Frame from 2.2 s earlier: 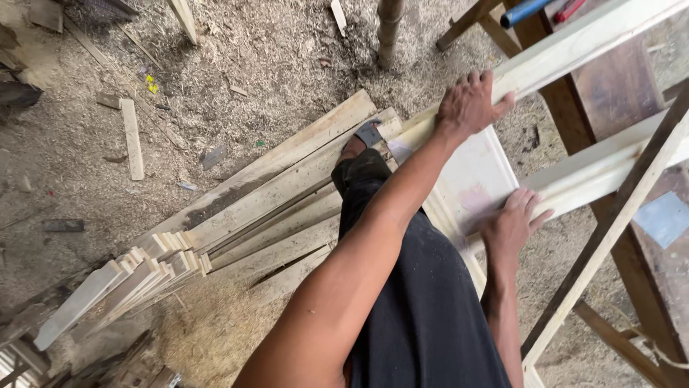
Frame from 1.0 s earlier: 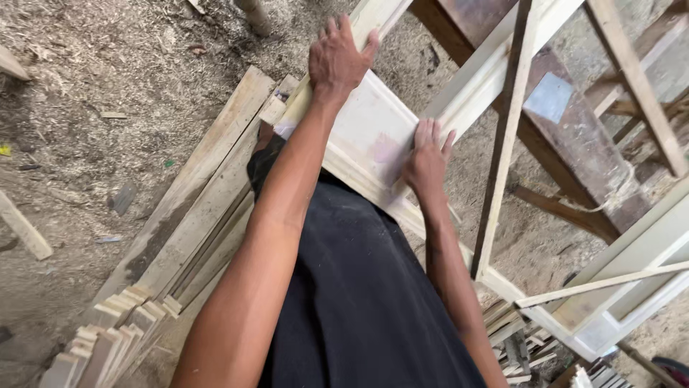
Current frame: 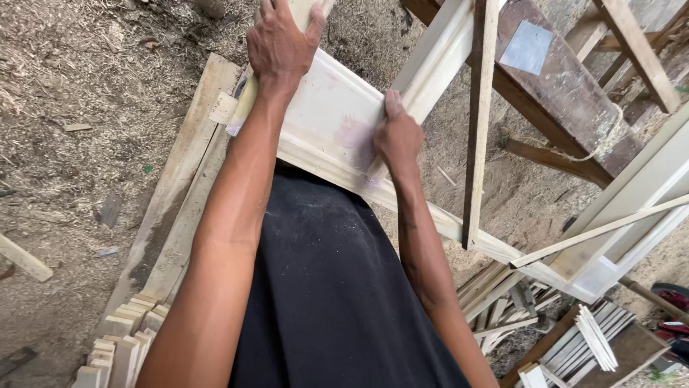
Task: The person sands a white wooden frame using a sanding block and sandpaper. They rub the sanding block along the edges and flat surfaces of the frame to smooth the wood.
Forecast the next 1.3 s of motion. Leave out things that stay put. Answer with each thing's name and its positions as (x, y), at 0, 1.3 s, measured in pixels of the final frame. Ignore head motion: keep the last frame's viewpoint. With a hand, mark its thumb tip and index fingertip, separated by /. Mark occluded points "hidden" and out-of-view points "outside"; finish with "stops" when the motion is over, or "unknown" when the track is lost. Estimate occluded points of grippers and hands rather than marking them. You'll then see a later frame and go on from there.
left hand: (316, 5)/outside (308, 18)/(274, 12)
right hand: (391, 105)/(386, 93) (375, 121)/(376, 92)

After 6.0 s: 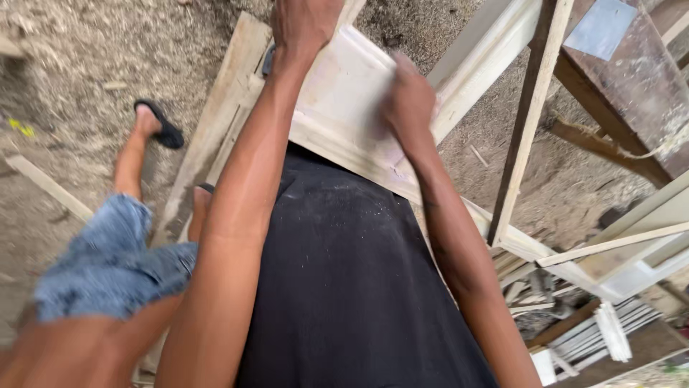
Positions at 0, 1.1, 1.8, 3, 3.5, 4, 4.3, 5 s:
small red sandpaper piece: hidden hidden hidden (433, 78) (431, 74) (423, 77) (419, 76) hidden
right hand: (404, 78)/(396, 53) (394, 75)/(384, 67) (423, 95)/(413, 84) (436, 92)/(425, 76) (436, 86)/(425, 70) (430, 95)/(417, 74) (420, 90)/(412, 71) (383, 68)/(373, 49)

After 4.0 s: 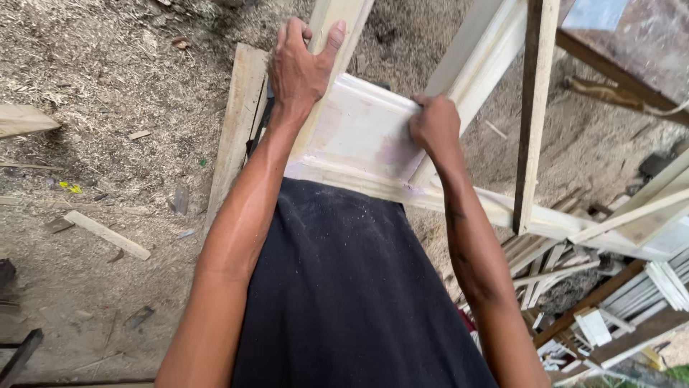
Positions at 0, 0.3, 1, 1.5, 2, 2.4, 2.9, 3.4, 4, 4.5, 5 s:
small red sandpaper piece: (417, 101) (413, 101) hidden hidden hidden hidden hidden (398, 98) (423, 118) (390, 168) (389, 151)
left hand: (340, 31)/(309, 43) (339, 32)/(310, 45) (339, 29)/(309, 43) (339, 25)/(308, 38) (332, 22)/(304, 36) (329, 20)/(301, 35) (329, 18)/(301, 34) (324, 19)/(296, 36) (325, 31)/(299, 16) (439, 120)/(444, 85) (442, 115)/(448, 85)
right hand: (426, 118)/(411, 98) (415, 115)/(405, 97) (375, 102)/(363, 86) (395, 108)/(383, 85) (425, 115)/(412, 86) (415, 110)/(405, 92) (392, 105)/(376, 71) (403, 132)/(396, 99) (419, 147)/(425, 119) (393, 170)/(402, 159) (517, 140)/(506, 131)

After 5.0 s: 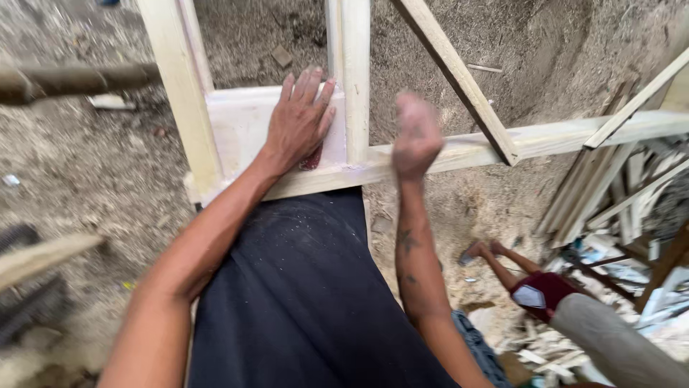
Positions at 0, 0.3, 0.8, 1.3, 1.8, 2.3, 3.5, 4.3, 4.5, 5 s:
small red sandpaper piece: (311, 160) (315, 145) (321, 120) (324, 121) (319, 129) (314, 137) stops
grey square metal scraper: hidden hidden outside outside outside (377, 53) (379, 59) (374, 58) (372, 57) (357, 53)
left hand: (335, 110)/(329, 79) (350, 132)/(346, 98) (347, 127)/(346, 96) (349, 127)/(351, 100) (352, 125)/(346, 101) (363, 75)/(381, 75) (358, 79)/(384, 74) (358, 80)/(384, 77) (359, 79)/(384, 75) (349, 79)/(380, 74)
right hand: (414, 108)/(404, 102) outside outside outside outside (379, 31)/(375, 26) (355, 51)/(362, 38) (351, 52)/(355, 37) (349, 53)/(355, 37) (331, 51)/(334, 36)

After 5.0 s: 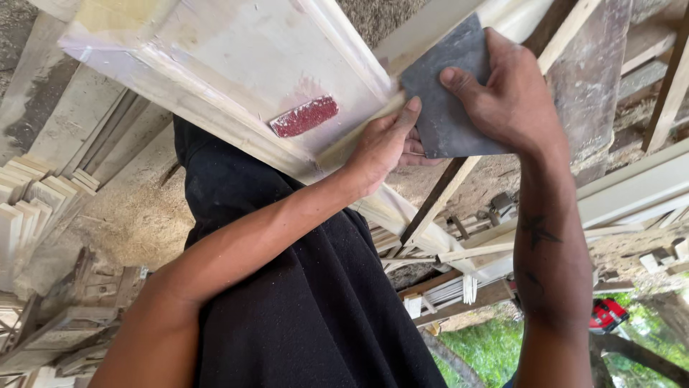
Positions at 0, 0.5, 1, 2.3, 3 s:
grey square metal scraper: (452, 95) (453, 82) (446, 78) (450, 87) (463, 103)
left hand: (416, 103)/(431, 119) (422, 99)/(443, 121) (418, 99)/(425, 128) (420, 102)/(431, 115) (407, 111)/(397, 137)
right hand: (448, 73)/(460, 52) (444, 60)/(463, 33) (436, 59)/(448, 33) (447, 65)/(466, 51) (482, 76)/(488, 72)

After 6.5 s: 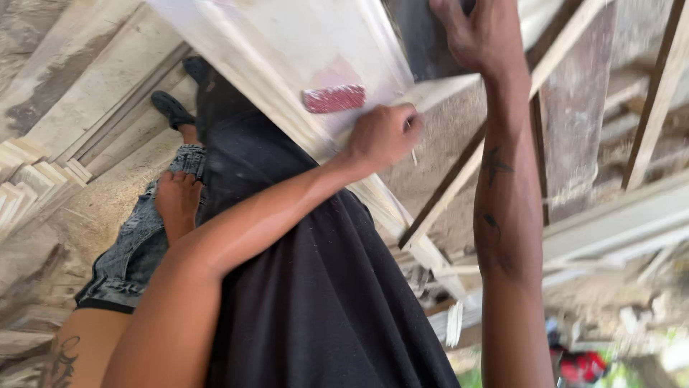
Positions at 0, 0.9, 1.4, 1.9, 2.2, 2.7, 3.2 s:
grey square metal scraper: (433, 38) (488, 6) (527, 69) (474, 113) (506, 93) (514, 10) (470, 21)
left hand: (421, 124)/(412, 131) (424, 122)/(413, 130) (418, 95)/(430, 53) (450, 61)/(448, 20) (433, 38)/(420, 25) (306, 19)/outside (299, 15)/outside
right hand: (449, 5)/outside outside (560, 53)/(566, 38) (499, 107)/(502, 95) (523, 74)/(531, 71) outside (457, 13)/(474, 9)

